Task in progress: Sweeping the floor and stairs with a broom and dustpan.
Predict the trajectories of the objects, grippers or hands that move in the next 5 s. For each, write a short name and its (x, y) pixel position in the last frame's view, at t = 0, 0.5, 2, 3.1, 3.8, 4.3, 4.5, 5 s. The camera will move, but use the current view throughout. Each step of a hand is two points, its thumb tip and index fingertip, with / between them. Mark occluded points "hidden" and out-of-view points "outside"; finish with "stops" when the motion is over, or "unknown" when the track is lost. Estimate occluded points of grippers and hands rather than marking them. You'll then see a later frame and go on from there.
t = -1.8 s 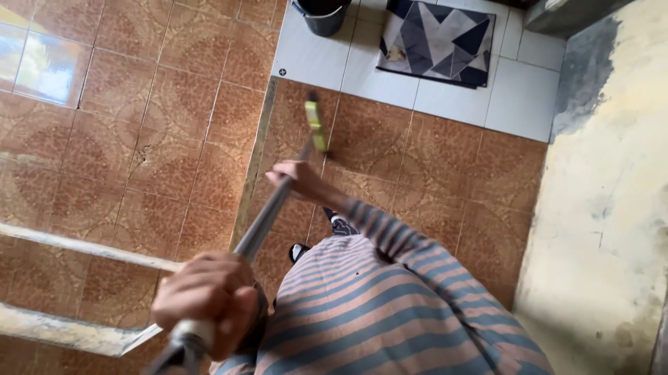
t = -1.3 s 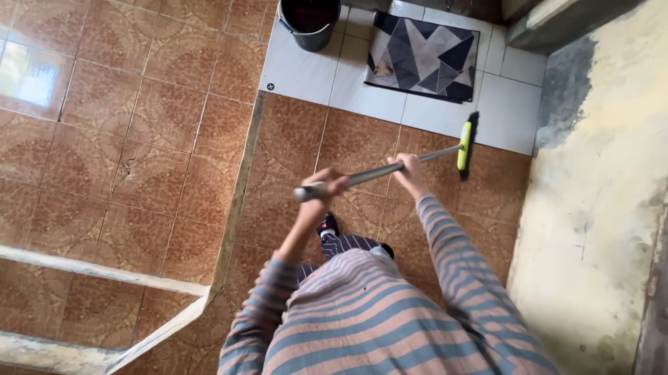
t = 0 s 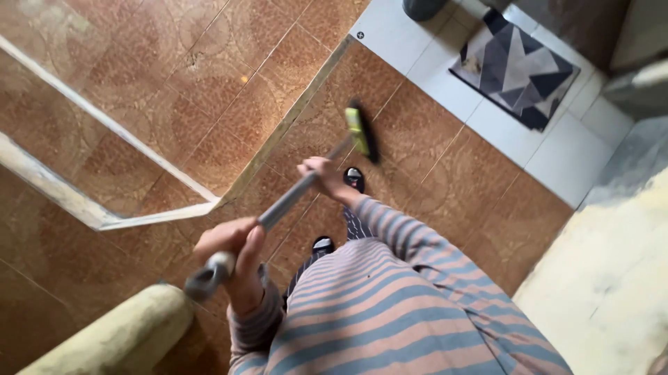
broom with gray handle and green head: (303, 186) (267, 271) outside outside outside outside outside outside
left hand: (262, 226)/(249, 237) outside outside outside outside outside outside outside
right hand: (301, 166)/(309, 171) (273, 226)/(280, 226) (390, 362)/(392, 364) outside (292, 373)/outside outside outside outside

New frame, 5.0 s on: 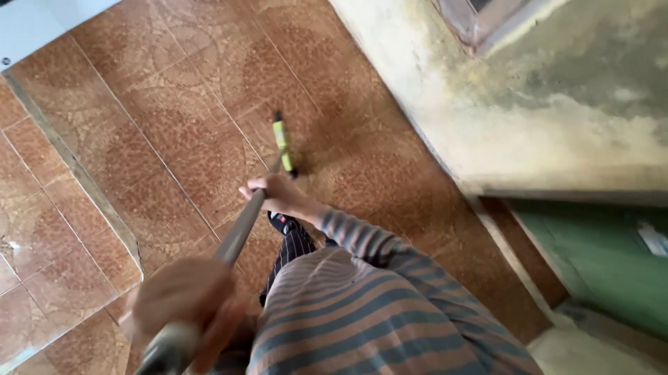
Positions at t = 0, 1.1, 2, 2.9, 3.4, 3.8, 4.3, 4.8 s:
broom with gray handle and green head: (252, 208) (326, 162) (297, 172) (253, 228) (154, 298) (226, 303) (354, 273) (303, 343)
left hand: (248, 275)/(225, 304) (295, 187)/(297, 192) (273, 217)/(274, 226) (161, 261)/(160, 280) outside outside (314, 296)/(311, 303) outside
right hand: (245, 191)/(256, 198) (328, 157)/(328, 159) (299, 164)/(305, 160) (268, 205)/(281, 210) (177, 256)/(188, 259) (251, 269)/(259, 267) (359, 252)/(362, 258) (290, 293)/(296, 293)

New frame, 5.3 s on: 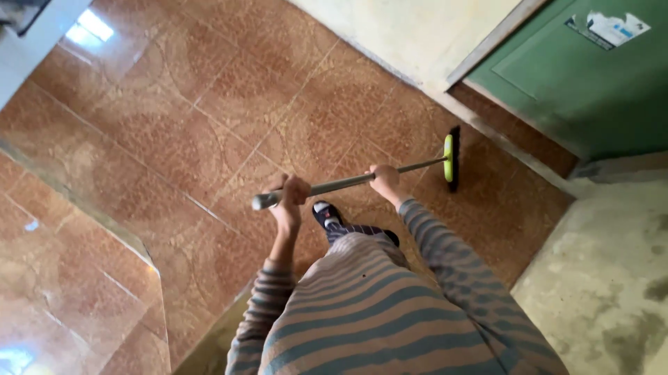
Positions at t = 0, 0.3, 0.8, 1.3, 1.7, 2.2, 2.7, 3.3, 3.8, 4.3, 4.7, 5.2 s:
broom with gray handle and green head: (360, 180) (296, 250) (311, 293) (420, 266) (384, 283) (545, 256) (537, 206) (553, 204) (489, 222) (490, 196) (412, 242) (385, 242)
left hand: (292, 177)/(292, 197) (224, 292)/(232, 315) (257, 339)/(253, 336) (381, 277)/(376, 291) (355, 369)/outside (516, 248)/(507, 252) (580, 230)/(571, 247) (567, 199)/(561, 210) (566, 279)/(558, 300) (488, 221)/(484, 226) (469, 274)/(465, 297) (359, 322)/(368, 344)
right hand: (361, 170)/(369, 176) (304, 232)/(311, 231) (317, 271)/(321, 272) (417, 253)/(424, 262) (368, 247)/(372, 250) (537, 249)/(542, 250) (494, 189)/(497, 197) (523, 193)/(529, 201) (442, 205)/(447, 205) (470, 183)/(475, 183) (374, 219)/(376, 220) (373, 219)/(376, 218)

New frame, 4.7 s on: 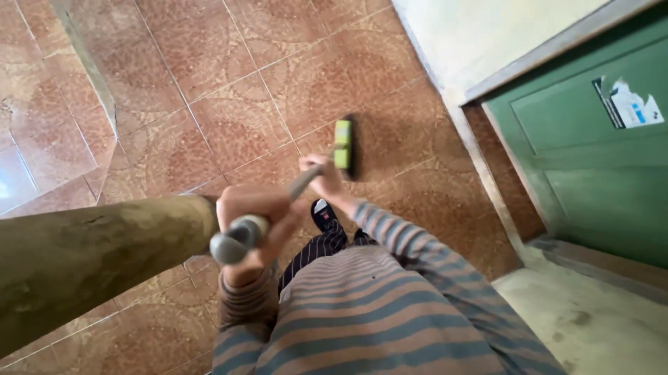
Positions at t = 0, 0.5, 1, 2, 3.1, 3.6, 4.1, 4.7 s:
broom with gray handle and green head: (304, 181) (278, 167) (289, 122) (233, 76) (100, 55) outside outside outside
left hand: (294, 194)/(280, 213) (177, 190)/(173, 213) (227, 108)/(227, 119) (126, 46)/(140, 68) outside outside outside outside
right hand: (302, 162)/(303, 165) (298, 159)/(301, 159) (308, 126)/(307, 125) (254, 86)/(268, 92) (150, 75)/(155, 79) outside/(8, 108) (53, 71)/(62, 72) outside

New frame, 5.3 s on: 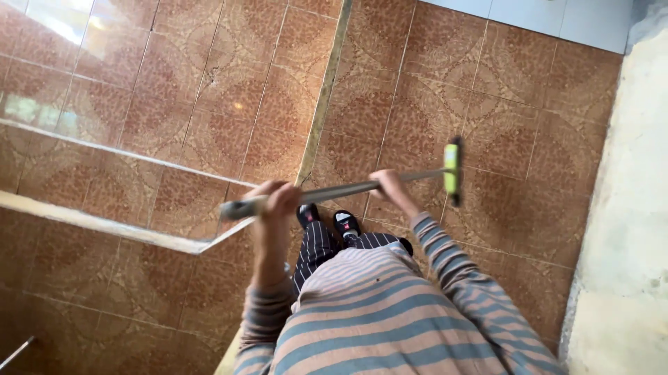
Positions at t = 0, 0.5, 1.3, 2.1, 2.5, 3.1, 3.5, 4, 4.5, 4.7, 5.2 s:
broom with gray handle and green head: (356, 189) (255, 137) (332, 85) outside (378, 15) outside (348, 4) (272, 13) (258, 121) (308, 171) (248, 193)
left hand: (286, 186)/(294, 190) (189, 117)/(188, 142) (253, 32)/(256, 54) outside outside outside outside outside (123, 98)/(117, 98) (232, 148)/(231, 158) (180, 203)/(156, 214)
right hand: (367, 185)/(371, 190) (271, 139)/(277, 146) (348, 102)/(353, 111) (287, 22)/(295, 33) (382, 43)/(387, 47) outside/(287, 2) (359, 34)/(365, 35) (279, 43)/(287, 52) (281, 127)/(292, 140) (325, 170)/(330, 182) (265, 180)/(271, 187)

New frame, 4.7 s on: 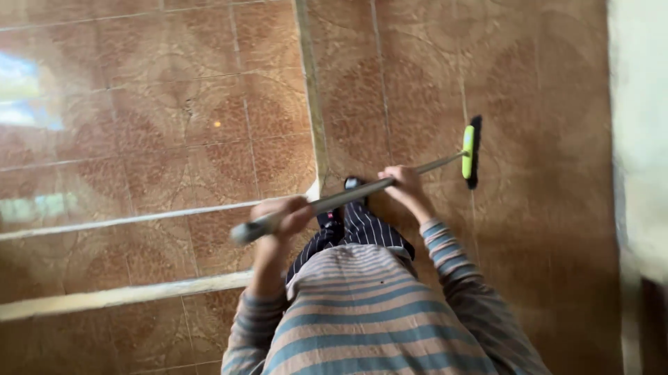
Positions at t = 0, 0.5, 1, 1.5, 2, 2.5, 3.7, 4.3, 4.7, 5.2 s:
broom with gray handle and green head: (372, 189) (332, 238) (374, 262) (339, 279) (236, 339) (337, 293) (257, 356) outside outside (296, 298)
left hand: (310, 207)/(312, 217) (323, 302)/(308, 322) (318, 361)/(310, 368) (288, 318)/(291, 318) outside (280, 322)/(284, 322) outside outside outside (228, 331)/(227, 338)
right hand: (375, 175)/(383, 183) (321, 206)/(329, 211) (364, 228)/(370, 233) (346, 256)/(350, 256) (253, 281)/(266, 286) (347, 272)/(351, 271) (276, 317)/(285, 325) (158, 348)/(176, 347) (201, 337)/(213, 340) (315, 260)/(326, 270)

